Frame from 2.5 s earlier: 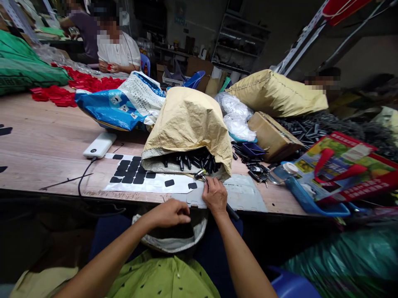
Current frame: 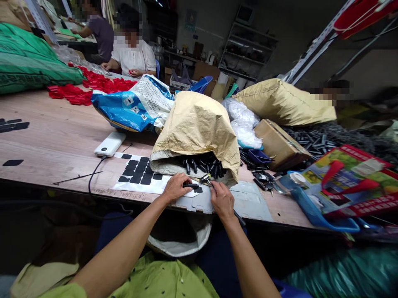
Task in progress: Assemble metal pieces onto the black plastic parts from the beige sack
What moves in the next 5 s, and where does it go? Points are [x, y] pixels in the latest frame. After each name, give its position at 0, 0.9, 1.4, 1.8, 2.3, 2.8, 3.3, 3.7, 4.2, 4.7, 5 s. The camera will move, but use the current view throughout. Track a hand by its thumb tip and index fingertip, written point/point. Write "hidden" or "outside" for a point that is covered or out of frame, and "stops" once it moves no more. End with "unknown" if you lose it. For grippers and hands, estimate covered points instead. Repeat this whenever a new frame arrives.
small metal hammer: [210, 183] [209, 183] [209, 184] [210, 183] [209, 183] [209, 183] [211, 182] [203, 188] [198, 188] [209, 182] [209, 181]
black plastic part: [192, 185] [193, 182] [190, 227] hidden hidden hidden hidden hidden hidden hidden hidden
black plastic part: hidden hidden hidden hidden [190, 161] [193, 186] [190, 184] stops
left hand: [191, 187]/[191, 184] [191, 180]/[190, 185] [187, 226]/[188, 226] [183, 231]/[185, 228] [185, 168]/[191, 170] [191, 188]/[194, 184] [190, 187]/[191, 182] stops
right hand: [214, 187]/[211, 182] [212, 188]/[211, 183] [212, 188]/[211, 183] [212, 188]/[211, 183] [212, 188]/[211, 184] [212, 188]/[212, 184] [215, 187]/[212, 180] [207, 192]/[203, 184] [201, 191]/[197, 183] [213, 186]/[210, 182] [212, 186]/[210, 182]

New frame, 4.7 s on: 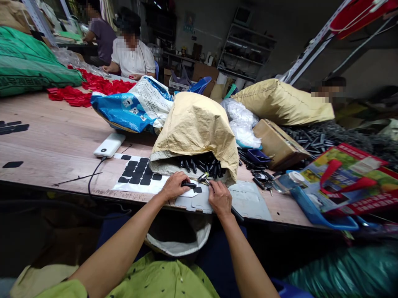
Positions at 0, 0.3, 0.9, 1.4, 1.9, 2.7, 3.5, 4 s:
small metal hammer: [208, 182] [208, 181] [208, 182] [208, 183] [207, 182] [208, 182] [204, 188] [202, 186]
black plastic part: [189, 185] [188, 185] [193, 228] hidden hidden hidden hidden hidden
left hand: [188, 187]/[189, 184] [188, 187]/[189, 184] [192, 230]/[194, 226] [180, 236]/[183, 230] [190, 164]/[183, 169] [192, 188]/[190, 185] stops
right hand: [212, 186]/[209, 182] [211, 186]/[209, 182] [210, 186]/[209, 182] [211, 186]/[209, 183] [211, 187]/[209, 184] [210, 187]/[209, 183] [209, 193]/[204, 184] [205, 191]/[201, 183]

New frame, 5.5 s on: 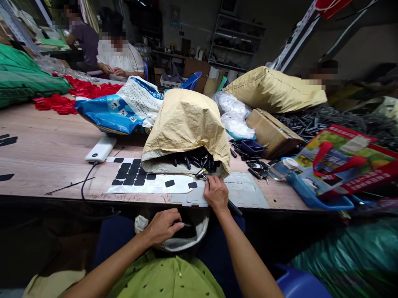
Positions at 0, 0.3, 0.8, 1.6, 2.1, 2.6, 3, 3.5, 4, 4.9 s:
small metal hammer: [205, 178] [205, 179] [204, 178] [205, 179] [194, 185] [194, 181] [201, 179] stops
left hand: [182, 224]/[179, 226] [175, 233]/[177, 230] [189, 163]/[191, 165] [183, 184]/[182, 180] [183, 184]/[183, 180] [183, 184]/[182, 180] [180, 184]/[181, 180] [181, 185]/[181, 180] [182, 185]/[183, 181] [169, 228]/[167, 229]
right hand: [207, 182]/[206, 178] [208, 182]/[207, 178] [208, 182]/[207, 178] [209, 182]/[206, 177] [198, 188]/[194, 180] [197, 184]/[193, 177] [205, 183]/[202, 178] stops

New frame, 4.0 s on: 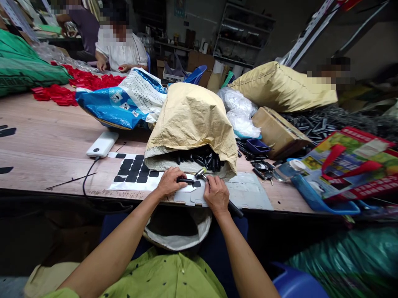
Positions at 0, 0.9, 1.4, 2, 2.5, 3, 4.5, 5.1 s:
left hand: [186, 184]/[186, 179] [171, 226]/[169, 226] [177, 162]/[184, 159] [190, 182]/[190, 178] [189, 181]/[187, 177] [188, 181]/[187, 177] [185, 182]/[187, 178] [174, 228]/[176, 226]
right hand: [208, 182]/[207, 177] [208, 183]/[207, 178] [208, 183]/[207, 178] [208, 183]/[207, 178] [210, 181]/[207, 173] [203, 184]/[199, 176] [209, 182]/[208, 177] [209, 182]/[208, 178]

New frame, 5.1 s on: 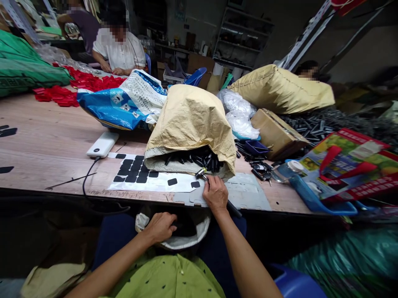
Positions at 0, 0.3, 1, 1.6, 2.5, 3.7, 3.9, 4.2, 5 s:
small metal hammer: [205, 178] [205, 178] [205, 178] [206, 177] [192, 183] [205, 178] stops
black plastic part: hidden hidden [177, 164] [186, 180] [184, 178] [185, 180] [186, 180] [195, 213] hidden
left hand: [173, 228]/[175, 226] [180, 224]/[183, 222] [178, 166]/[176, 165] [187, 182]/[187, 178] [186, 183]/[186, 179] [185, 184]/[186, 180] [187, 181]/[186, 179] [193, 210]/[193, 211] [182, 166]/[187, 164]
right hand: [208, 182]/[207, 178] [208, 182]/[207, 178] [208, 182]/[207, 177] [210, 181]/[207, 175] [196, 185]/[191, 177] [207, 182]/[206, 177] stops

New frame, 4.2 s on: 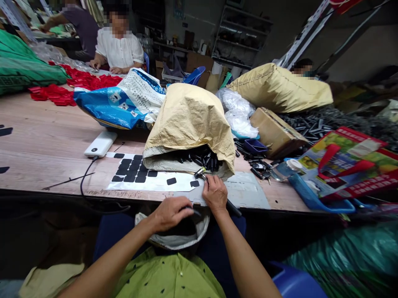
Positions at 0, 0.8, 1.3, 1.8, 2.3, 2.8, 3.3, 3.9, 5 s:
small metal hammer: [204, 177] [204, 177] [203, 178] [204, 177] [203, 178] [191, 183] [205, 178] stops
left hand: [192, 209]/[193, 210] [181, 165]/[186, 163] [186, 171]/[187, 172] [186, 183]/[187, 179] [186, 181]/[186, 178] [186, 181]/[185, 179] [184, 182]/[185, 179] [183, 183]/[184, 179] [189, 219]/[192, 215]
right hand: [207, 182]/[206, 176] [207, 182]/[206, 176] [207, 182]/[206, 176] [207, 182]/[206, 177] [206, 183]/[202, 176] [195, 186]/[190, 179] [208, 181]/[206, 176] stops

